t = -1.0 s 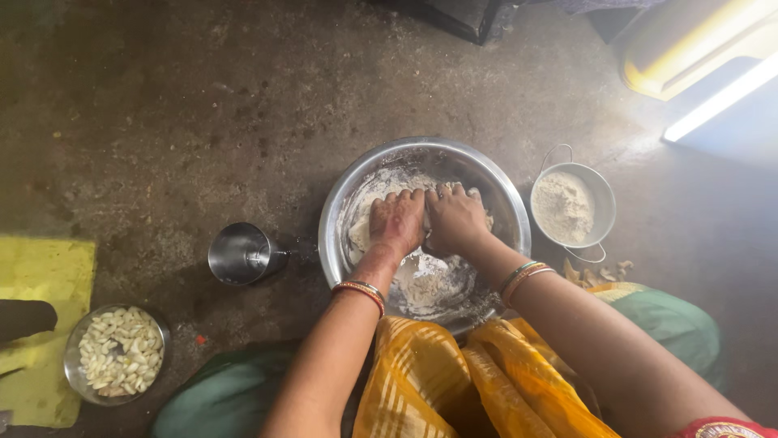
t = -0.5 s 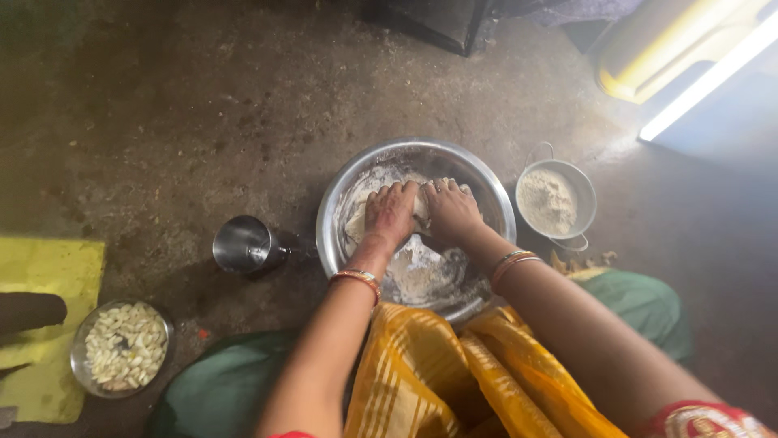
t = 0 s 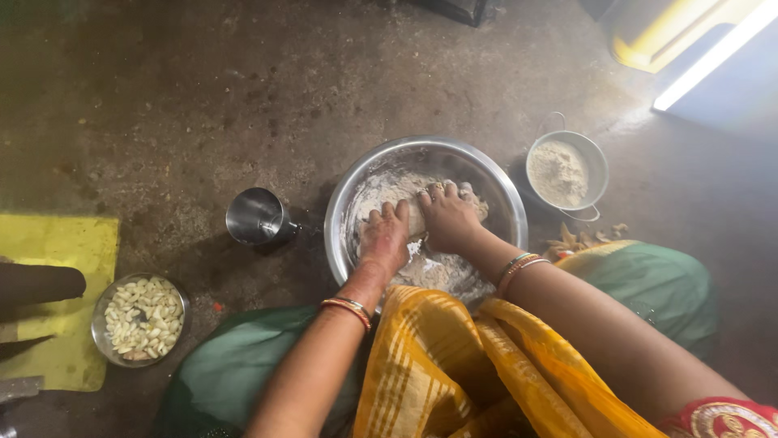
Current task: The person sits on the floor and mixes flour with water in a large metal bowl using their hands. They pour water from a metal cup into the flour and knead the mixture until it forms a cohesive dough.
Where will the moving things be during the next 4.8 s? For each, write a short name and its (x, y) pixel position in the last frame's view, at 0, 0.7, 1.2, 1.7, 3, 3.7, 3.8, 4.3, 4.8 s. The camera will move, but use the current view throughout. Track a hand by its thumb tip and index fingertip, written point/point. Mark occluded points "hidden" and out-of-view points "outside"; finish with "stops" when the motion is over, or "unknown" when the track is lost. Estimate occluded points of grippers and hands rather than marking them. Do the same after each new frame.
lump of wheat dough: (417, 215) (413, 181) (426, 201) (435, 231) (442, 239) (442, 201) (440, 199) (438, 227) (439, 204)
left hand: (402, 247)/(400, 206) (401, 199)/(399, 169) (439, 201)/(431, 168) (445, 249)/(423, 196) (442, 263)/(436, 218) (425, 197)/(426, 189) (427, 198)/(428, 186) (447, 264)/(431, 200) (433, 228)/(429, 179)
right hand: (431, 243)/(425, 197) (417, 204)/(423, 163) (442, 220)/(416, 171) (451, 240)/(440, 206) (457, 271)/(450, 216) (446, 206)/(447, 176) (444, 199)/(443, 173) (451, 250)/(442, 195) (449, 223)/(447, 183)

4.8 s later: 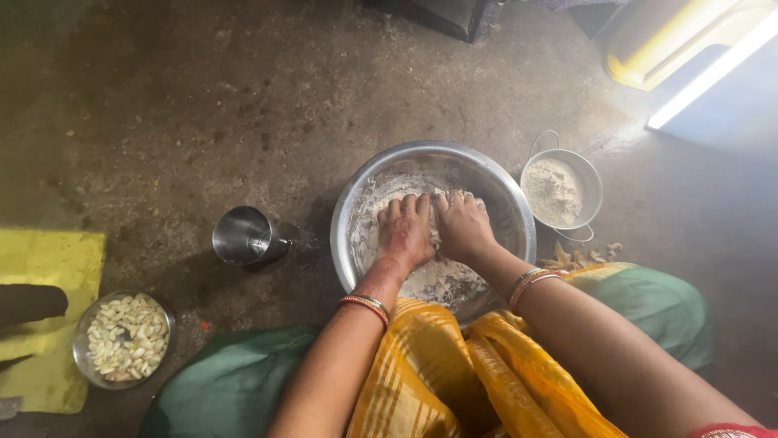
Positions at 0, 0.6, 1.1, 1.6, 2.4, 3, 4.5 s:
lump of wheat dough: (434, 225) (436, 203) (437, 235) (434, 216) (440, 233) (431, 235) (441, 230)
left hand: (428, 249)/(424, 199) (429, 210)/(425, 183) (427, 251)/(422, 199) (427, 223)/(422, 198) (421, 272)/(422, 209) (436, 257)/(421, 217) (434, 248)/(429, 219)
right hand: (444, 244)/(443, 203) (446, 214)/(447, 188) (448, 267)/(438, 205) (442, 230)/(442, 187) (464, 263)/(466, 193) (441, 264)/(440, 211) (444, 244)/(446, 215)

